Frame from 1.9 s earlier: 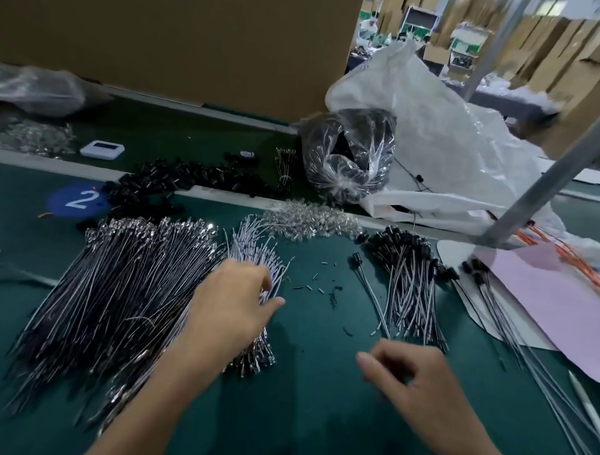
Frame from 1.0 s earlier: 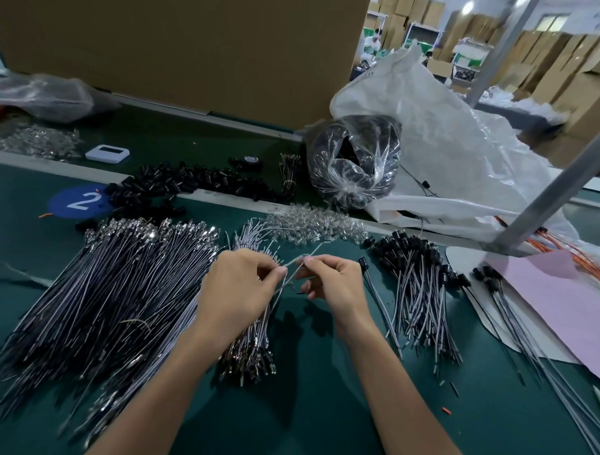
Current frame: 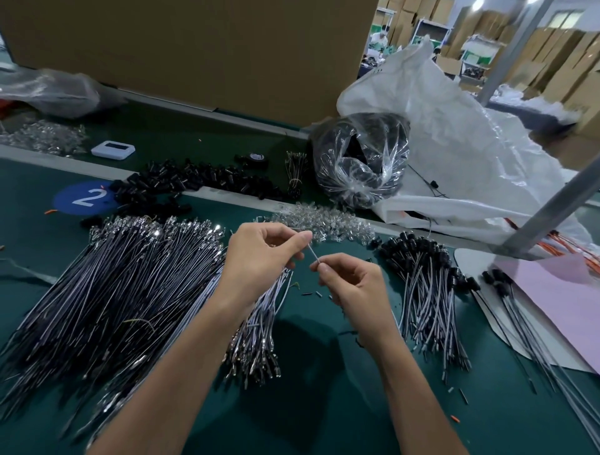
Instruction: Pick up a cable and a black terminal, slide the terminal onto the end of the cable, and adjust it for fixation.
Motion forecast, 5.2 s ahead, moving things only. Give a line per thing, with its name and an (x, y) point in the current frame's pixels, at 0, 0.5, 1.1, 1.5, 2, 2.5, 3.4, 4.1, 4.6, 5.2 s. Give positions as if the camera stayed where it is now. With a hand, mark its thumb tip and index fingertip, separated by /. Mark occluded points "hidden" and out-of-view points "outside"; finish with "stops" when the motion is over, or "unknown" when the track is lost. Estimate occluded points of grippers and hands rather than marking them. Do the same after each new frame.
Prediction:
light grey wire: (319, 263) (326, 261) (325, 262) (327, 261) (334, 261) (346, 273) (331, 284) (324, 274) (340, 263) (334, 258)
black wire: hidden hidden hidden (184, 265) (329, 298) (348, 290) (332, 287) (326, 283) (349, 293) (346, 288)
left hand: (310, 232)/(308, 244) (260, 233)/(261, 231) (186, 267)/(186, 266) (194, 232)/(204, 233) (326, 295)/(338, 300) (367, 309)/(357, 303) (331, 234)/(320, 236) (326, 237)/(325, 231) (260, 197)/(275, 187) (274, 176)/(271, 176)
right hand: (317, 266)/(310, 269) (324, 265)/(316, 267) (324, 266)/(315, 268) (327, 265)/(317, 265) (328, 264)/(321, 262) (337, 258)/(334, 257) (321, 261)/(319, 264) (317, 269)/(315, 271) (335, 264)/(331, 269) (330, 262)/(327, 266)

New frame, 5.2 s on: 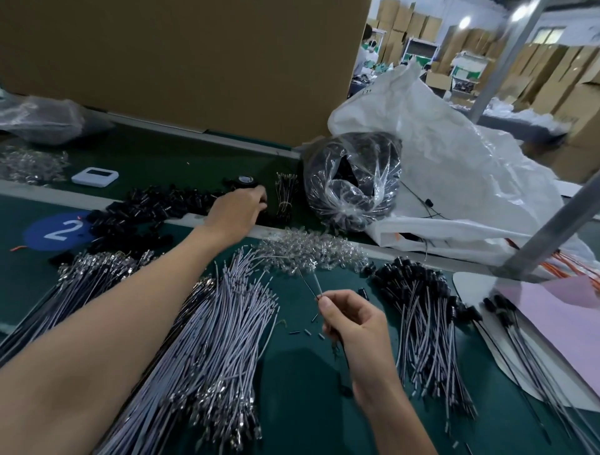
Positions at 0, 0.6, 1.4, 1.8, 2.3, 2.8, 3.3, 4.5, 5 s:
light grey wire: (322, 296) (322, 298) (323, 296) (313, 299) (311, 300) (324, 293) (311, 299) stops
black wire: (336, 330) (318, 302) (319, 300) (308, 303) (306, 305) (320, 311) (314, 323) (315, 304) (309, 300)
black terminal socket: (262, 199) (270, 277) (268, 285) (274, 298) (277, 301) (271, 286) (273, 293) (273, 292) (278, 295)
left hand: (261, 202)/(258, 201) (274, 288)/(277, 267) (274, 298)/(278, 279) (280, 310)/(285, 289) (281, 313)/(287, 291) (268, 293)/(268, 280) (274, 299)/(271, 282) (271, 293)/(271, 287) (275, 296)/(277, 290)
right hand: (318, 299)/(314, 305) (320, 297)/(317, 303) (321, 297)/(319, 302) (312, 301)/(310, 307) (310, 302)/(308, 307) (325, 296)/(322, 292) (319, 303)/(318, 300) stops

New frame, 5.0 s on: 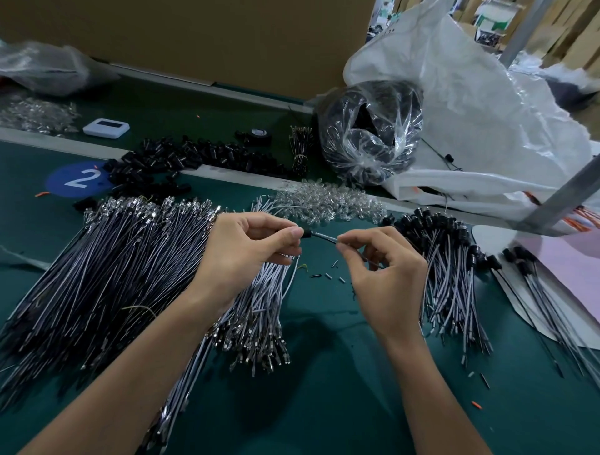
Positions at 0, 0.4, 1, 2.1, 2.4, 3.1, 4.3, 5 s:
light grey wire: (334, 241) (329, 243) (328, 254) (310, 217) (386, 273) (322, 276) (325, 292) (326, 299)
black wire: (334, 239) (331, 244) (328, 254) (310, 212) (384, 273) (326, 292) (323, 296) (323, 299)
black terminal socket: (303, 234) (308, 237) (316, 249) (367, 227) (386, 215) (307, 236) (309, 244) (307, 244)
left hand: (301, 233)/(301, 230) (305, 233)/(307, 230) (315, 255)/(314, 239) (259, 205)/(261, 202) (286, 201)/(293, 207) (307, 232)/(309, 221) (308, 231)/(307, 228) (307, 232)/(305, 224)
right hand: (338, 244)/(339, 240) (332, 248)/(333, 243) (318, 258)/(322, 240) (359, 231)/(366, 222) (389, 221)/(373, 214) (307, 258)/(301, 269) (309, 256)/(298, 262) (309, 257)/(297, 260)

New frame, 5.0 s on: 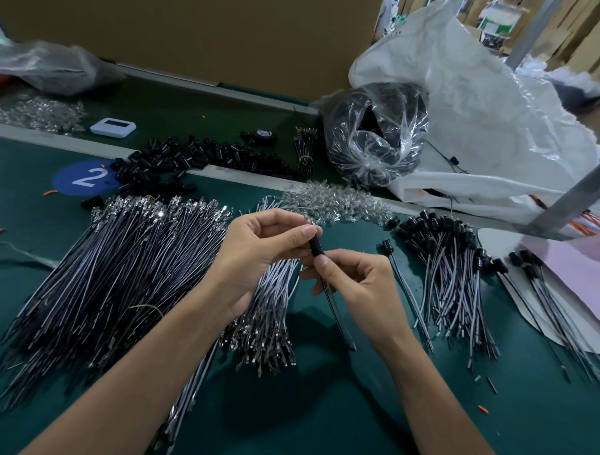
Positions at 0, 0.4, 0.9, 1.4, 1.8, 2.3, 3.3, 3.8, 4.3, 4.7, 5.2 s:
light grey wire: (334, 300) (332, 299) (342, 296) (338, 296) (337, 300) (341, 299) (343, 297) (340, 290) (342, 286) (339, 287) (336, 289)
black wire: (330, 300) (328, 299) (339, 296) (336, 296) (333, 300) (338, 299) (338, 297) (337, 291) stops
black terminal socket: (315, 245) (314, 246) (320, 243) (318, 244) (318, 246) (322, 245) (322, 246) (325, 231) (332, 233) (327, 231) (323, 227)
left hand: (315, 233)/(313, 225) (307, 223)/(311, 218) (310, 231)/(312, 227) (314, 231)/(314, 227) (315, 234)/(318, 230) (320, 235)/(322, 228) (322, 241)/(324, 227) (327, 245)/(336, 232) (342, 258)/(347, 239) (339, 248)/(344, 223) (332, 240)/(338, 221)
right hand: (316, 258)/(304, 261) (315, 259)/(304, 263) (322, 254)/(312, 258) (318, 258)/(309, 261) (316, 258)/(307, 263) (318, 254)/(310, 258) (319, 256)/(309, 259) (322, 248)/(312, 262) (328, 249)/(319, 256) (327, 246)/(314, 259) (325, 245)/(311, 263)

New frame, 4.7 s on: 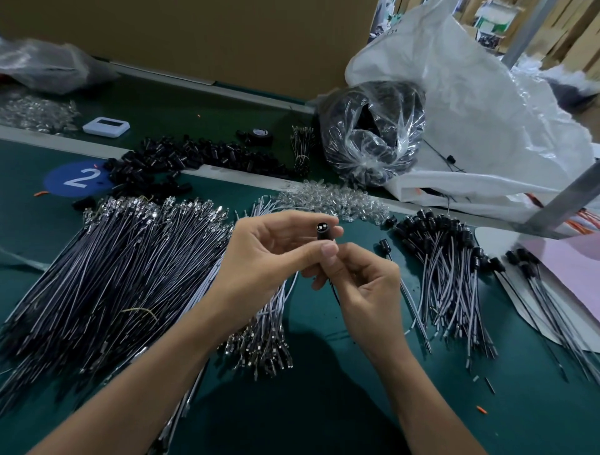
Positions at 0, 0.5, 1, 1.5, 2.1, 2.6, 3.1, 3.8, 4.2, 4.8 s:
black wire: (334, 291) (331, 291) (326, 280) (330, 285) (330, 284) (332, 292) (333, 292) (330, 291) (328, 293) (333, 294)
black terminal socket: (323, 232) (319, 228) (318, 228) (318, 227) (319, 227) (322, 233) (316, 242) (315, 242) (314, 247) (323, 241)
left hand: (335, 249)/(340, 223) (328, 241)/(334, 221) (328, 242)/(330, 222) (329, 242)/(332, 220) (330, 241)/(333, 218) (332, 247)/(334, 239) (313, 229)/(314, 217) (315, 231)/(312, 226) (316, 234)/(311, 233) (335, 256)/(331, 230)
right hand: (323, 247)/(310, 260) (321, 246)/(307, 264) (318, 246)/(314, 251) (324, 250)/(316, 245) (325, 250)/(321, 243) (322, 254)/(311, 254) (314, 255)/(309, 247) (311, 256)/(311, 253) (308, 260)/(306, 251) (317, 256)/(311, 254)

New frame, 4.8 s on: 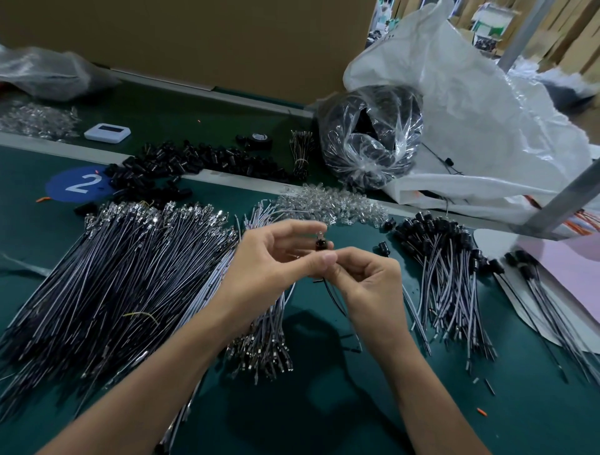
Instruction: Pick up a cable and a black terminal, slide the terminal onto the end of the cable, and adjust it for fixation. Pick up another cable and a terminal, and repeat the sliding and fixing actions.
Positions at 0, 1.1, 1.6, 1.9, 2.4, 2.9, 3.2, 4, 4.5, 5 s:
light grey wire: (337, 296) (319, 304) (275, 270) (272, 274) (284, 281) (287, 282) (293, 261) (290, 271) (408, 287) (472, 291)
black wire: (333, 297) (317, 299) (274, 270) (270, 274) (282, 281) (285, 282) (291, 261) (289, 271) (405, 287) (469, 291)
black terminal socket: (322, 245) (310, 220) (288, 223) (295, 229) (315, 246) (317, 250) (321, 250) (320, 260) (431, 215) (462, 232)
small clear bulb: hidden hidden hidden (330, 217) (324, 237) (327, 244) (333, 248) (329, 258) hidden hidden
left hand: (333, 259)/(330, 233) (318, 230)/(328, 227) (292, 233)/(287, 222) (297, 243)/(300, 224) (317, 257)/(321, 244) (316, 260)/(324, 243) (320, 259)/(320, 240) (322, 269)/(328, 257) (294, 211)/(306, 202) (251, 197)/(268, 206)
right hand: (316, 259)/(310, 258) (302, 260)/(299, 264) (335, 225)/(325, 216) (338, 222)/(332, 217) (328, 234)/(321, 233) (330, 244)/(323, 237) (330, 248)/(332, 245) (326, 258)/(323, 255) (443, 197)/(420, 216) (460, 215)/(462, 223)

